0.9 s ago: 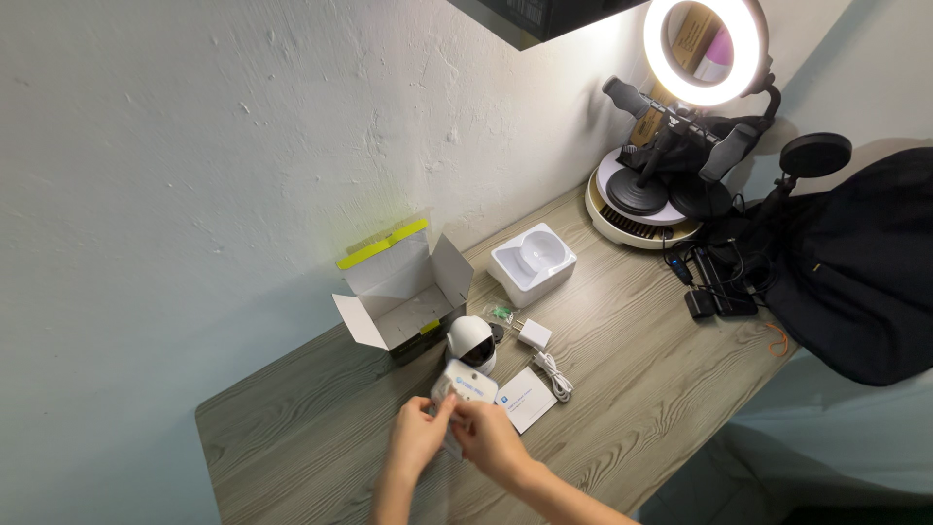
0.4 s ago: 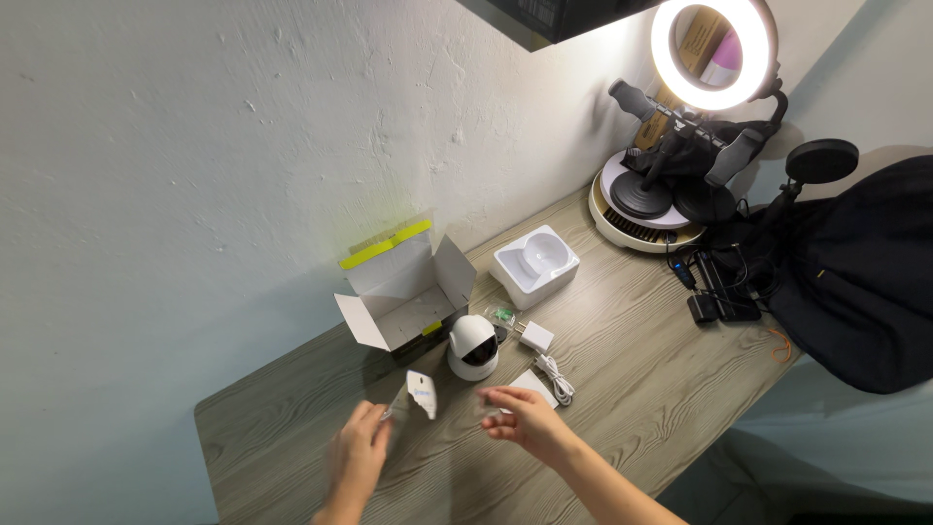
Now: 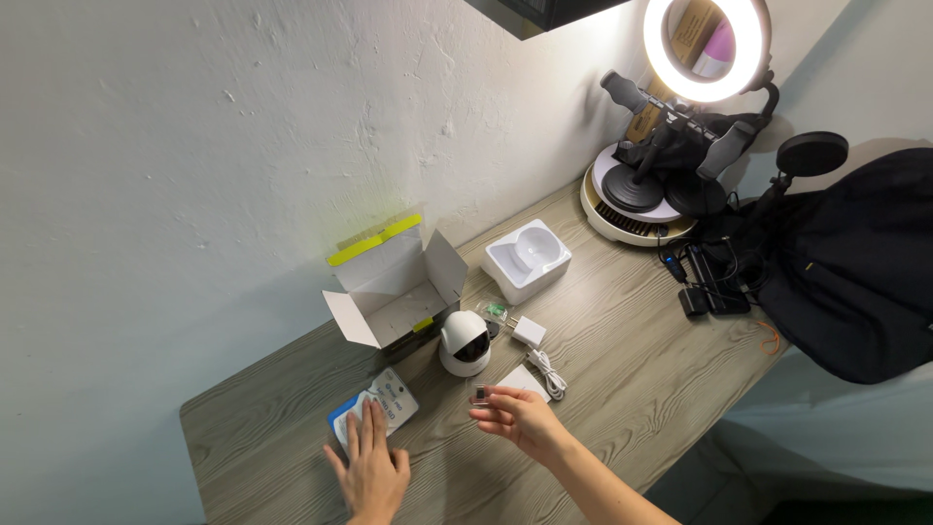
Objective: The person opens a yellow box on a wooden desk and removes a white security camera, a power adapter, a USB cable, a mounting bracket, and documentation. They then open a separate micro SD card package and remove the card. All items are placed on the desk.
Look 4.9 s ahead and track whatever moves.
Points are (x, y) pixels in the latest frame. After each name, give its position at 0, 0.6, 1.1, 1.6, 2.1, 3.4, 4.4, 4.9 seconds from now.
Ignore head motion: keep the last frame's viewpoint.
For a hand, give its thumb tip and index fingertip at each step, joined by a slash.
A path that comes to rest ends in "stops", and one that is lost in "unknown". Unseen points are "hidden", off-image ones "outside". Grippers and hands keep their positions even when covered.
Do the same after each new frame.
small clear plastic case with micro SD card: (480, 395) (480, 382) (492, 378) (492, 382) (500, 390) (498, 392) (492, 381) (491, 381)
left hand: (393, 452)/(372, 400) (470, 395)/(464, 384) (501, 391)/(495, 393) (501, 395)/(491, 366) (508, 404)/(500, 376) (503, 407)/(498, 380) (494, 394)/(490, 365) (496, 397)/(487, 366)
right hand: (495, 396)/(483, 390) (500, 377)/(489, 375) (505, 369)/(489, 356) (513, 373)/(498, 374) stops

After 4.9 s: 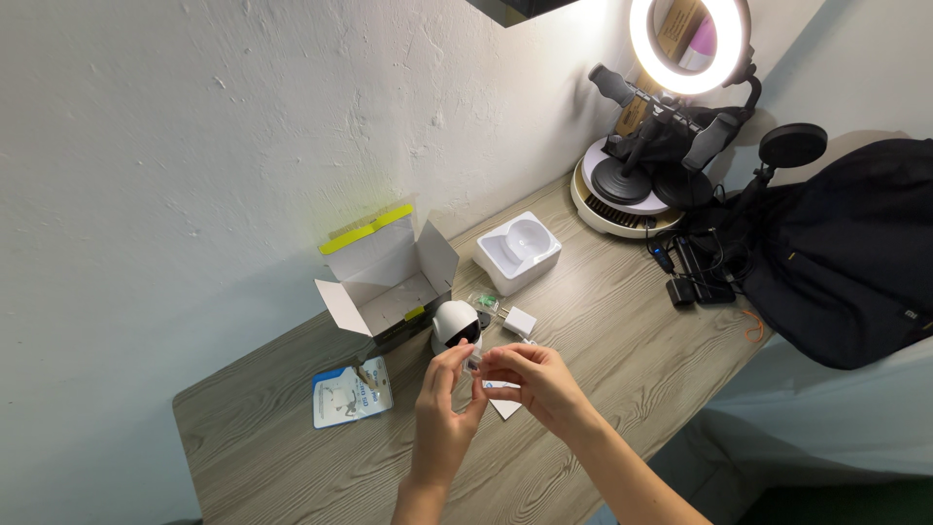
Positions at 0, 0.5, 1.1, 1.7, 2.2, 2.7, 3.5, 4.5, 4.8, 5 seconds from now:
small clear plastic case with micro SD card: (475, 362) (476, 362) (479, 367) (475, 354) (472, 349) (475, 353) (485, 339) (477, 354) (479, 361) (483, 369)
left hand: (480, 377)/(471, 346) (483, 377)/(463, 339) (478, 372)/(474, 347) (479, 363)/(468, 334) (488, 365)/(465, 335) (471, 360)/(464, 327) (484, 345)/(486, 328) (471, 352)/(466, 353) (475, 351)/(469, 360) (487, 372)/(466, 352)
right hand: (501, 349)/(489, 357) (502, 353)/(491, 358) (494, 353)/(487, 358) (480, 358)/(478, 356) (471, 349)/(475, 358) (484, 360)/(469, 367) (489, 348)/(483, 360) (482, 355)/(489, 367) (489, 349)/(492, 365) (500, 361)/(496, 375)

